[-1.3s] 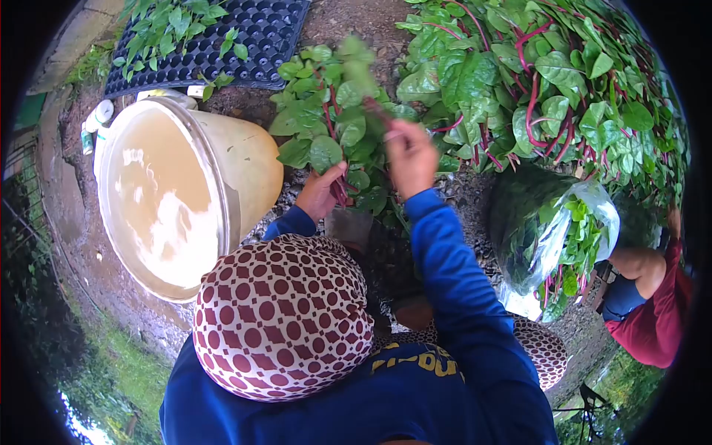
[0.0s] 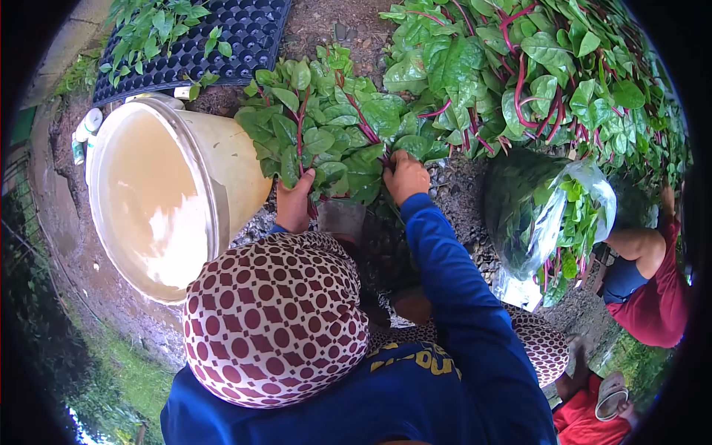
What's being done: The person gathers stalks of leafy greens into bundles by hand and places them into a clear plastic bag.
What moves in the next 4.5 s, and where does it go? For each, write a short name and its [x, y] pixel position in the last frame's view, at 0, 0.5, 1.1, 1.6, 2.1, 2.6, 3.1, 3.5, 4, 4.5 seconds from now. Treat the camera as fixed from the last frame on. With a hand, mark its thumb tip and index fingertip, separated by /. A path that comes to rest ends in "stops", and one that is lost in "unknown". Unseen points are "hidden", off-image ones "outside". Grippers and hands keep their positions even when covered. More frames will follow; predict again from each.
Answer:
bundle of red-stemmed leafy greens: [291, 128] [303, 129] [294, 136] [297, 136] [300, 127] [306, 139] [299, 143] [306, 133] [313, 129] [320, 123]
leafy stalk with thick red stem: [356, 111] [356, 111] [356, 111] [356, 111] [356, 111] [359, 117] [371, 112] [377, 92] [306, 105] [316, 103]
leafy stalk with thin pink stem: hidden hidden [419, 70] [371, 102] [297, 121] [271, 129] [267, 139] [283, 117] hidden hidden
left hand: [311, 171]/[304, 158] [319, 159]/[328, 156] [309, 173]/[304, 159] [313, 171]/[307, 157] [327, 166]/[324, 155] [311, 169]/[310, 155] [297, 175]/[301, 164] [328, 161]/[320, 151] [329, 159]/[327, 150] [334, 157]/[329, 147]
right hand: [389, 167]/[397, 161] [333, 189]/[331, 176] [437, 117]/[441, 108] [393, 145]/[400, 132] [330, 177]/[342, 164] [377, 173]/[395, 147] [392, 156]/[400, 143] [392, 137]/[400, 127] [364, 193]/[368, 156] [397, 205]/[400, 167]

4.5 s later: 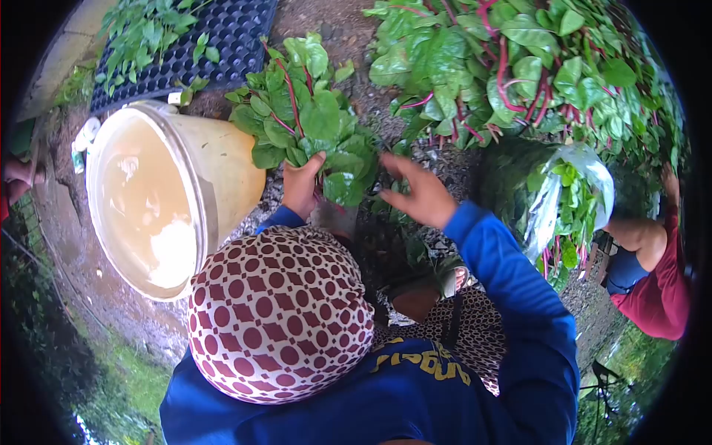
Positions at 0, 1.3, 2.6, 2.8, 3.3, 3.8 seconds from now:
bundle of red-stemmed leafy greens: [306, 120] [660, 287] [576, 237] [602, 301] [575, 253] [577, 244]
clear plastic bag of greens: [547, 200] [561, 231] [594, 252] [599, 278] [562, 209] [557, 198]
left hand: [321, 152]/[316, 143] [583, 173]/[569, 145] [645, 190]/[638, 184] [639, 227]/[669, 206] [554, 276]/[591, 258] [564, 266]/[595, 246]
right hand: [383, 196]/[386, 158] [634, 310]/[642, 285] [553, 236]/[572, 223] [603, 314]/[617, 293] [548, 272]/[548, 263] [536, 256]/[537, 252]

